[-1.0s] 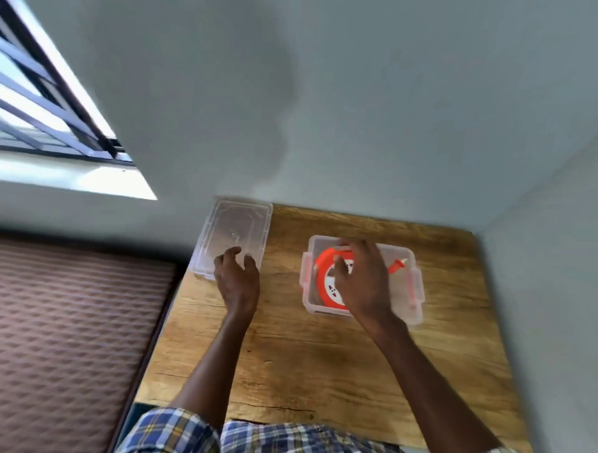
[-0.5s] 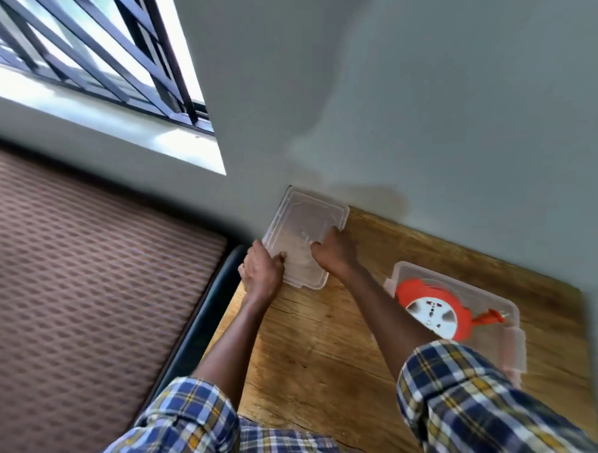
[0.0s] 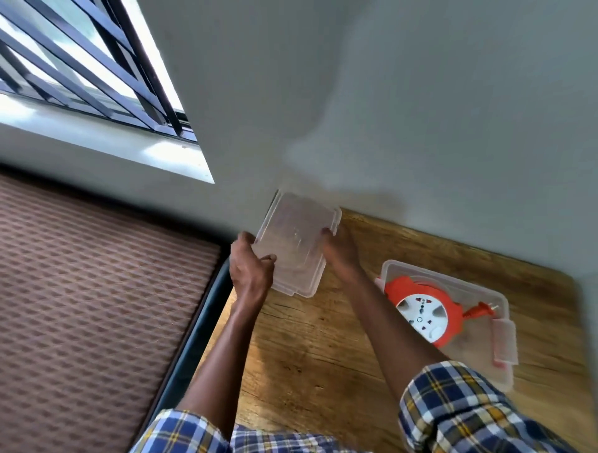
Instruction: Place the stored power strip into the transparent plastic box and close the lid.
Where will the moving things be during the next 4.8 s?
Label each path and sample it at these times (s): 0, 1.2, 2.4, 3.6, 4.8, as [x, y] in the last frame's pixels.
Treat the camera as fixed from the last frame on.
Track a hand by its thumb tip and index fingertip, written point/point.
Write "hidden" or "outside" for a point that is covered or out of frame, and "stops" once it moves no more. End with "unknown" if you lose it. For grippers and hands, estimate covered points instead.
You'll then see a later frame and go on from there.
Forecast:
clear plastic lid: [296, 243] [447, 320] [444, 321] [439, 319] [433, 316]
left hand: [272, 256]/[258, 244] [382, 305]/[378, 306] [384, 299]/[365, 283] [507, 355]/[501, 300] [512, 323]/[527, 312]
right hand: [323, 226]/[327, 229] [522, 322]/[536, 319] [449, 321]/[475, 294] [522, 351]/[524, 342] [508, 365]/[524, 373]

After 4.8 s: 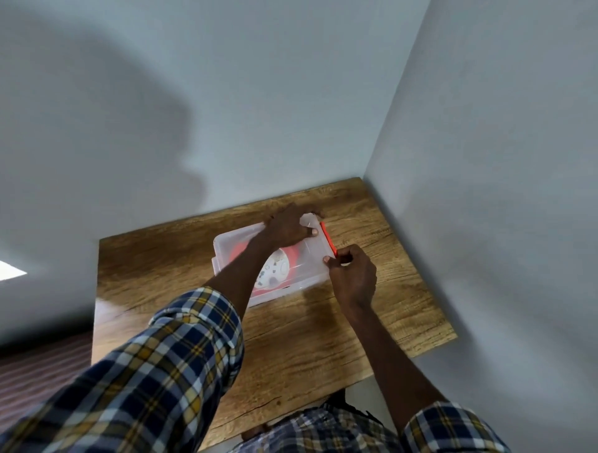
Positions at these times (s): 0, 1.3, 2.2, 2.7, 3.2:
clear plastic lid: [273, 259] [275, 257] [273, 254] [175, 256] [128, 255]
clear plastic box with red latches: [275, 262] [277, 260] [275, 258] [177, 259] [131, 258]
round red and white power strip: [268, 267] [268, 267] [264, 265] [167, 268] [125, 268]
left hand: [317, 230]/[323, 216] [227, 277]/[214, 285] [269, 248]/[262, 223] [163, 257]/[136, 245] [111, 258]/[77, 252]
right hand: [325, 258]/[335, 256] [199, 262]/[202, 261] [280, 256]/[286, 243] [186, 264]/[192, 236] [150, 251]/[148, 229]

